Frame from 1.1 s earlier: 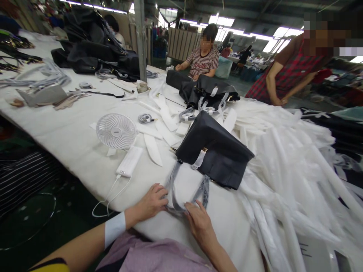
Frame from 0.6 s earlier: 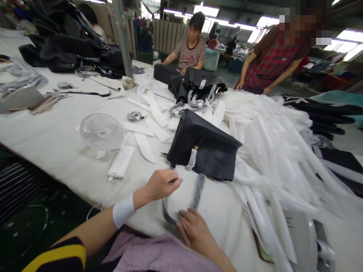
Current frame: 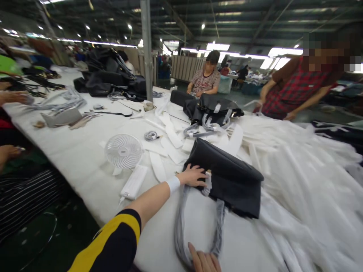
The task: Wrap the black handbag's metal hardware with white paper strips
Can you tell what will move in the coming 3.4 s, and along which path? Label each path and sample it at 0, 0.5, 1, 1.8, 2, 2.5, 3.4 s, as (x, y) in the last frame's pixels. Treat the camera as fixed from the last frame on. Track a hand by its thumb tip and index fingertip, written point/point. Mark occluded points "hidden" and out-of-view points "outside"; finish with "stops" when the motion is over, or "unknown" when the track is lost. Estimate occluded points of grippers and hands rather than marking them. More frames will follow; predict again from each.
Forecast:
coiled plastic-wrapped strap with gold clasps: (151, 136) (152, 134) (180, 136) (208, 228) (208, 228) (208, 228) (201, 271)
black handbag with plastic-wrapped handles: (225, 180) (224, 179) (222, 177) (221, 177) (218, 176) (220, 179) (217, 179)
left hand: (204, 179)/(203, 172) (161, 134)/(157, 132) (182, 144)/(179, 143) (204, 193)/(210, 182) (200, 188)/(204, 177) (190, 270)/(196, 253) outside

